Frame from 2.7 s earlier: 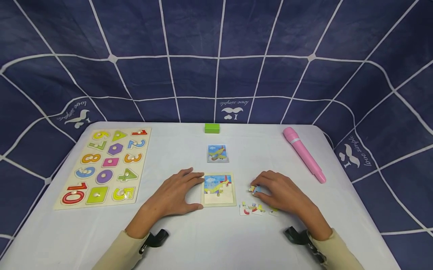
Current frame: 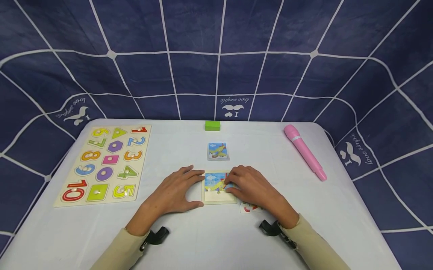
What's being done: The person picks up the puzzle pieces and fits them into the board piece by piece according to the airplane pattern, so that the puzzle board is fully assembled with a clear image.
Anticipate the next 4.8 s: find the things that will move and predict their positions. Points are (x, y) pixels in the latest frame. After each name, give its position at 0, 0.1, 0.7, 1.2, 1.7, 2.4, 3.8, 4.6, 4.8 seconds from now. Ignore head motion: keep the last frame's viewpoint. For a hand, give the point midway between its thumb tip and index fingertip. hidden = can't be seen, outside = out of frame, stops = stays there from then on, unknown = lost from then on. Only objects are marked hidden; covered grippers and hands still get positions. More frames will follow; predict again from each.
white jigsaw piece with red mark: (246, 208) (246, 208) (246, 208) (246, 208) (246, 208) (239, 203) (212, 196) stops
right hand: (224, 190) (226, 190) (240, 196) (243, 209) (243, 211) (236, 206) (209, 199) stops

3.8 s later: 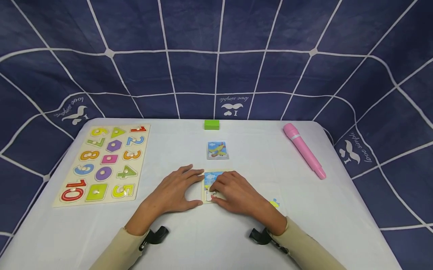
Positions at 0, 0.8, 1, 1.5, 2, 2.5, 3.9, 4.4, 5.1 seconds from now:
red, yellow and white jigsaw piece: hidden hidden hidden hidden hidden hidden (258, 205) (254, 203) (240, 197)
right hand: (209, 198) (207, 198) (207, 198) (212, 195) (229, 191) (243, 192) (256, 209) (253, 206) (237, 201)

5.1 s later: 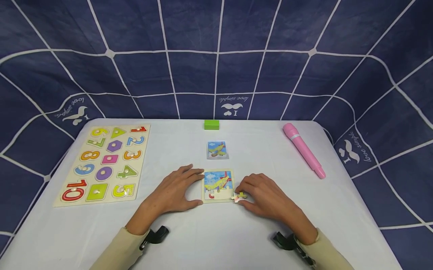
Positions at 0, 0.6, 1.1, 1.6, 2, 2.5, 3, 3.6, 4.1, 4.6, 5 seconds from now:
red, yellow and white jigsaw piece: (240, 197) (226, 192) (219, 194) stops
right hand: (236, 200) (224, 196) (217, 198) (216, 199) (215, 200) (222, 198) (240, 195) (258, 198) (268, 204) (273, 209) (274, 209)

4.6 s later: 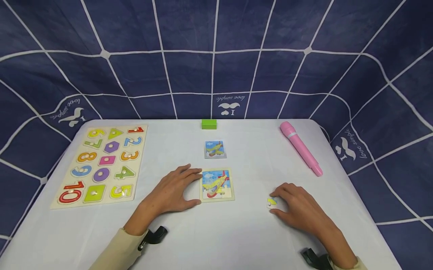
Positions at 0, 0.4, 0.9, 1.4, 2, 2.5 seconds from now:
white jigsaw piece with yellow wing tip: (273, 202) (272, 203) (264, 200) (248, 197) (236, 196) hidden
right hand: (271, 207) (272, 207) (264, 203) (248, 200) (234, 199) unknown

